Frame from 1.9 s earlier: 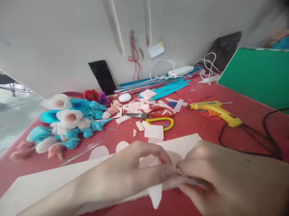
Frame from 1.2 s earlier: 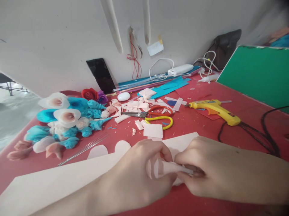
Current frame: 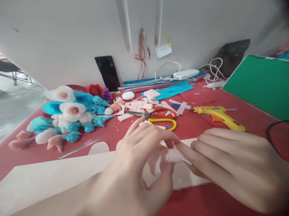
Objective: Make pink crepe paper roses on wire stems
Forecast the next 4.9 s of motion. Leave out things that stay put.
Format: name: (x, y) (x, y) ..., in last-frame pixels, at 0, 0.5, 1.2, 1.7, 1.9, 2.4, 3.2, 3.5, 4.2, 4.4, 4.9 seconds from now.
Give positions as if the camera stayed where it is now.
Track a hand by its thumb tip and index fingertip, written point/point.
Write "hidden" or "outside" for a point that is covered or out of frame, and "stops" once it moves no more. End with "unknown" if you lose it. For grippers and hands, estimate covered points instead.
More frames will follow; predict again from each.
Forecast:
pink crepe paper rose on wire stem: (166, 158) (166, 156) (166, 155) (168, 158) (168, 160) (168, 164) (168, 159) (163, 147) (159, 141) (162, 145) (164, 148)
left hand: (161, 161)/(178, 147) (157, 158)/(174, 153) (162, 154)/(165, 153) (163, 157)/(171, 154) (164, 157)/(176, 157) (168, 169)/(175, 163) (173, 161)/(173, 159) (172, 147)/(166, 147) (166, 141)/(162, 138) (167, 148)/(164, 141) (172, 150)/(179, 158)
right hand: (199, 160)/(179, 149) (201, 161)/(181, 152) (198, 160)/(182, 149) (193, 158)/(182, 155) (190, 162)/(182, 165) (182, 168)/(194, 176) (187, 164)/(201, 171) (202, 108)/(209, 121) (167, 150)/(167, 137) (167, 146)/(168, 141) (169, 150)/(170, 146)

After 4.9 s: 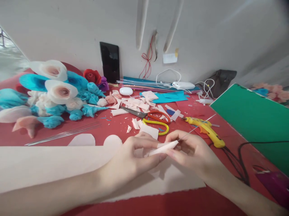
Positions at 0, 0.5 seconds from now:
left hand: (168, 152)/(173, 161) (166, 149)/(167, 163)
right hand: (164, 152)/(164, 149) (163, 148)/(162, 143)

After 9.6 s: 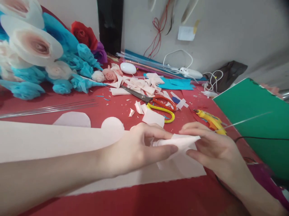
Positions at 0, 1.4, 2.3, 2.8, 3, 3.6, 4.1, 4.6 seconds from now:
pink crepe paper rose on wire stem: (177, 145) (178, 168) (180, 169) (173, 156) (175, 158) (173, 153) (193, 121) (192, 130)
left hand: (181, 146)/(175, 161) (182, 167)/(196, 180) (182, 171)/(189, 178) (170, 158)/(181, 161) (182, 164)/(189, 180) (174, 156)/(182, 157) (171, 104)/(171, 89) (199, 146)/(220, 188)
right hand: (183, 153)/(181, 137) (191, 183)/(179, 156) (194, 168)/(182, 136) (182, 146)/(179, 174) (186, 149)/(180, 178) (189, 163)/(182, 183) (197, 134)/(185, 156) (204, 145)/(198, 191)

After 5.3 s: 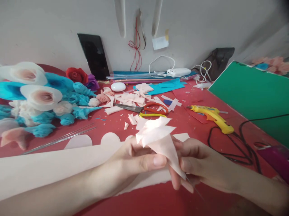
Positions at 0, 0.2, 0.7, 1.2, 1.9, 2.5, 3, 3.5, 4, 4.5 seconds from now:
pink crepe paper rose on wire stem: (159, 139) (157, 138) (157, 140) (154, 135) (149, 130) (154, 130) (154, 133) (156, 136) (156, 136) (154, 134)
left hand: (173, 158)/(193, 146) (169, 159)/(193, 163) (171, 163)/(191, 173) (164, 152)/(181, 150) (163, 143)/(164, 140) (167, 152)/(174, 142) (163, 146)/(167, 145) (166, 148)/(170, 145) (166, 148)/(168, 150) (164, 145)/(166, 149)
right hand: (179, 161)/(171, 194) (179, 148)/(173, 200) (178, 163)/(178, 199) (173, 154)/(168, 173) (168, 130)/(170, 131) (167, 143)/(166, 138) (168, 140)/(168, 142) (170, 143)/(169, 144) (171, 142)/(171, 147) (173, 137)/(171, 140)

